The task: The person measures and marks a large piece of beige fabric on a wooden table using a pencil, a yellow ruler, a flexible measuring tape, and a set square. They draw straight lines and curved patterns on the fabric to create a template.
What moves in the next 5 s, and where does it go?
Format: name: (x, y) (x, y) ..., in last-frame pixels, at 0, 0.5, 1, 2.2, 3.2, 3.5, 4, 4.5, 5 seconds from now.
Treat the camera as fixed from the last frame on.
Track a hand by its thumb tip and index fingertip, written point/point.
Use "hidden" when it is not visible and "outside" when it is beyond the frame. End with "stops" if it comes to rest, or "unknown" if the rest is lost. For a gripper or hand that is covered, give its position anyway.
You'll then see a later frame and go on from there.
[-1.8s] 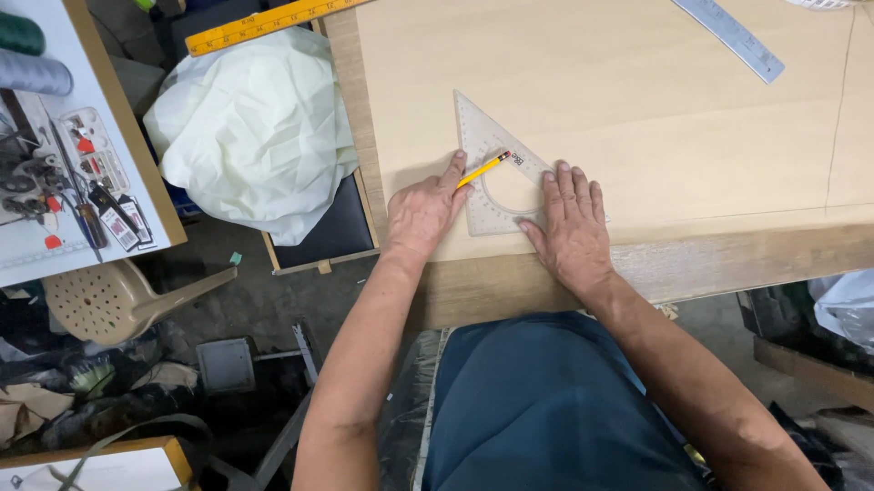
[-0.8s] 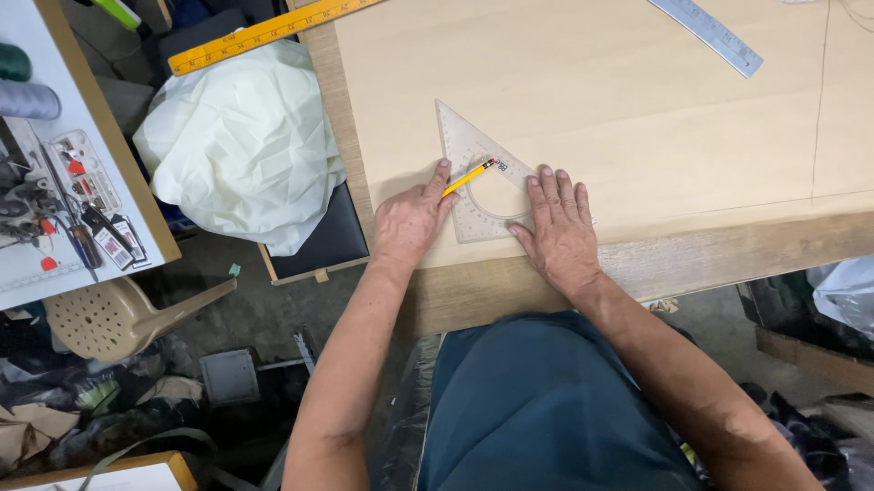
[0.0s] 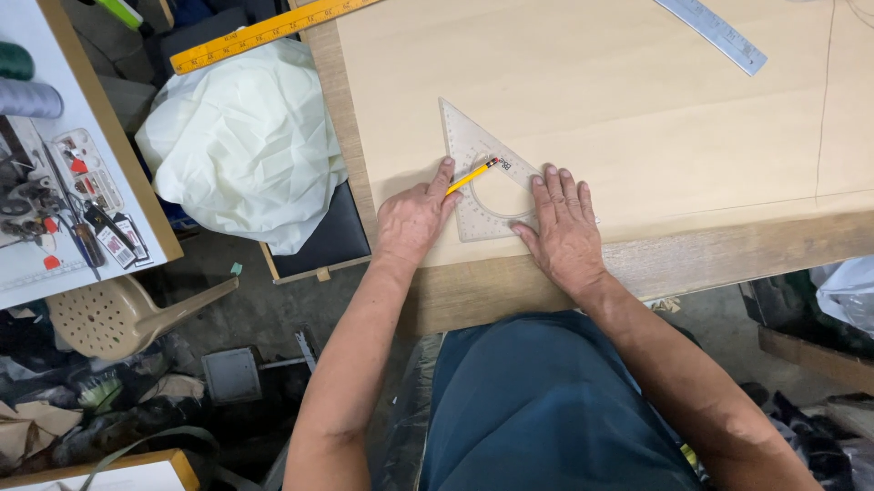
clear plastic set square: (492, 188) (495, 186) (497, 181) (497, 190) (485, 230) (485, 231) (487, 231) (484, 228) (486, 196)
yellow pencil: (470, 177) (471, 178) (469, 178) (446, 247) (448, 318) (454, 317) (454, 318) (450, 267) (435, 323)
left hand: (458, 195)/(452, 161) (460, 197)/(454, 162) (459, 196)/(451, 161) (453, 233)/(456, 237) (458, 309)/(456, 283) (463, 310)/(461, 284) (464, 309)/(462, 285) (458, 263)/(455, 241) (446, 314)/(446, 296)
right hand: (512, 227)/(536, 178) (484, 226)/(502, 167) (478, 228)/(500, 165) (476, 227)/(491, 160) (474, 266)/(475, 194) (475, 266)/(474, 194) (476, 265)/(474, 194) (476, 262)/(473, 192) (474, 229)/(471, 151)

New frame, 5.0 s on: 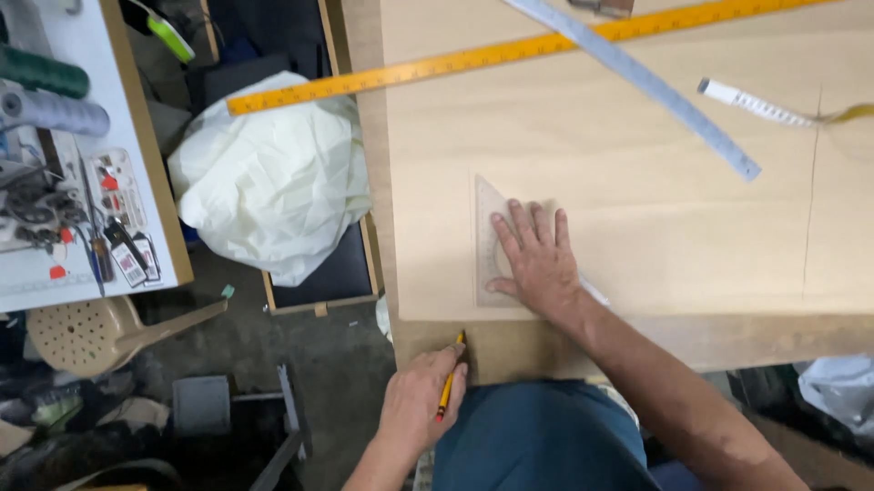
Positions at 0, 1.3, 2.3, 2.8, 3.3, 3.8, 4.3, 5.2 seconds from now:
clear plastic set square: (507, 259) (501, 166) (503, 163) (503, 166) (540, 201) (620, 220) (674, 228) (734, 237)
yellow pencil: (449, 378) (453, 287) (462, 251) (463, 127) (508, 351) (621, 340) (861, 320) outside
yellow and white measuring tape: (792, 117) (792, 117) (792, 117) (792, 117) (792, 117) (792, 117) (792, 117) outside
left hand: (461, 370)/(461, 352) (465, 280)/(462, 251) (471, 247)/(469, 218) (472, 132)/(468, 105) (523, 345)/(518, 346) (653, 337)/(645, 334) (716, 295)/(685, 249) outside
right hand: (488, 287)/(494, 215) (481, 199)/(490, 127) (483, 198)/(491, 126) (483, 198)/(490, 124) (519, 228)/(529, 156) (659, 355)/(632, 324) outside/(864, 324) outside

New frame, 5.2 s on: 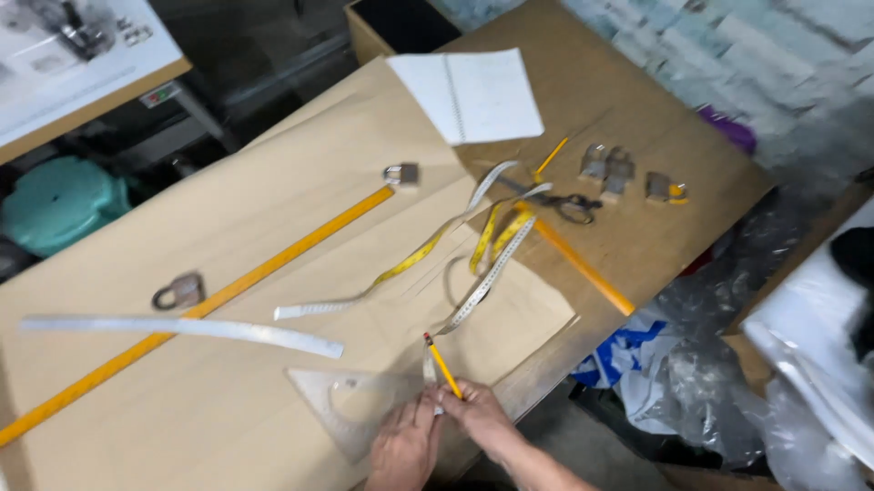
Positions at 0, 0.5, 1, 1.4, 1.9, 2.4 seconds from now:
yellow pencil: (444, 368) (396, 405) outside outside outside outside
yellow and white measuring tape: (489, 245) (487, 289) (427, 418) (341, 490) outside outside
left hand: (439, 412)/(429, 387) (343, 447)/(355, 441) outside outside/(77, 466) (106, 488)/(92, 449) outside
right hand: (434, 389)/(436, 396) (408, 423)/(393, 425) outside outside outside outside

